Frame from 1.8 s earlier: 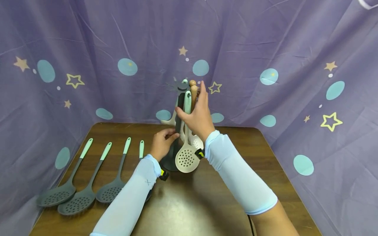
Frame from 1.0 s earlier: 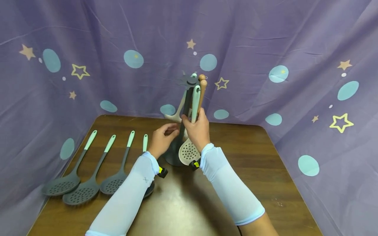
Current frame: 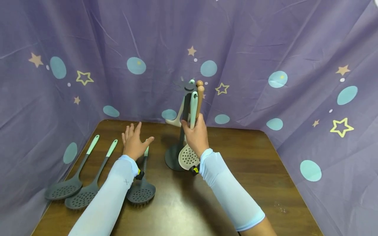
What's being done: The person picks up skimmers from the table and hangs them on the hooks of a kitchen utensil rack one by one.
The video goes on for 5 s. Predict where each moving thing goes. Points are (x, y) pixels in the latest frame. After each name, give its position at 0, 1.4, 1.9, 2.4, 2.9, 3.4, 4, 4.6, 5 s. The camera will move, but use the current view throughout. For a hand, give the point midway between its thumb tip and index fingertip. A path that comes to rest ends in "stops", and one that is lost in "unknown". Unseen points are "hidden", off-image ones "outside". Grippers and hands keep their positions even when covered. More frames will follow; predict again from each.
gray skimmer with mint handle: (81, 167) (89, 153) (96, 126) (118, 102) (139, 101) (155, 103) (166, 106) (169, 111) (173, 117)
left hand: (149, 130) (88, 157) (95, 125) (117, 98) (139, 96) (156, 99) (169, 100) (174, 105) (178, 109)

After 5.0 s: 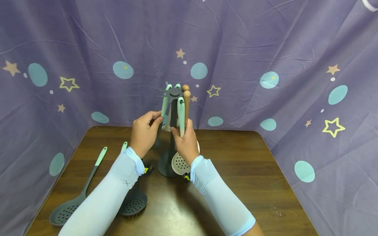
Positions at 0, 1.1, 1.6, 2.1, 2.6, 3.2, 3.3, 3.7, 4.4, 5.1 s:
gray skimmer with mint handle: (90, 179) (90, 179) (90, 179) (90, 179) (92, 176) (93, 157) (96, 151) (104, 134) (119, 124) (135, 123)
left hand: (166, 115) (142, 126) (106, 144) (97, 165) (96, 170) (99, 148) (101, 141) (110, 124) (128, 113) (142, 113)

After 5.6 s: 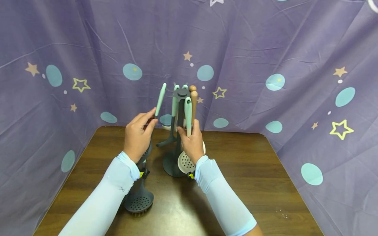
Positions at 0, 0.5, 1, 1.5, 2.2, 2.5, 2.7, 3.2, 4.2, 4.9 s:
gray skimmer with mint handle: (154, 122) (160, 123) (163, 125) (163, 128) stops
gray skimmer with mint handle: (126, 173) (126, 173) (126, 173) (126, 173) (126, 173) (126, 173) (126, 173) (126, 172) (136, 133) (147, 132)
left hand: (159, 113) (164, 115) (168, 117) (155, 123) (126, 148) (124, 157) (125, 163) (127, 167) (135, 128) (147, 128)

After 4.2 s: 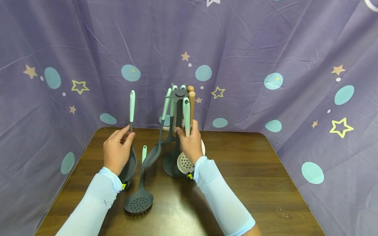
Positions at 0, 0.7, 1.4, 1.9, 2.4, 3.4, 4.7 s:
gray skimmer with mint handle: (131, 133) (143, 132) (152, 136) (160, 134) (167, 131) (174, 131) (174, 131)
left hand: (134, 129) (145, 129) (156, 133) (162, 132) (167, 131) (162, 132) (146, 169)

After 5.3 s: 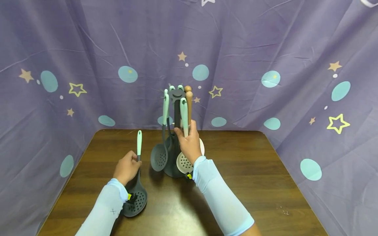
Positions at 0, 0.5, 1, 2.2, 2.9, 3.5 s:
gray skimmer with mint handle: (139, 168) (137, 154) (143, 150) (167, 145) (173, 138) (175, 140)
left hand: (141, 161) (141, 145) (147, 141) (168, 138) (173, 135) (176, 135)

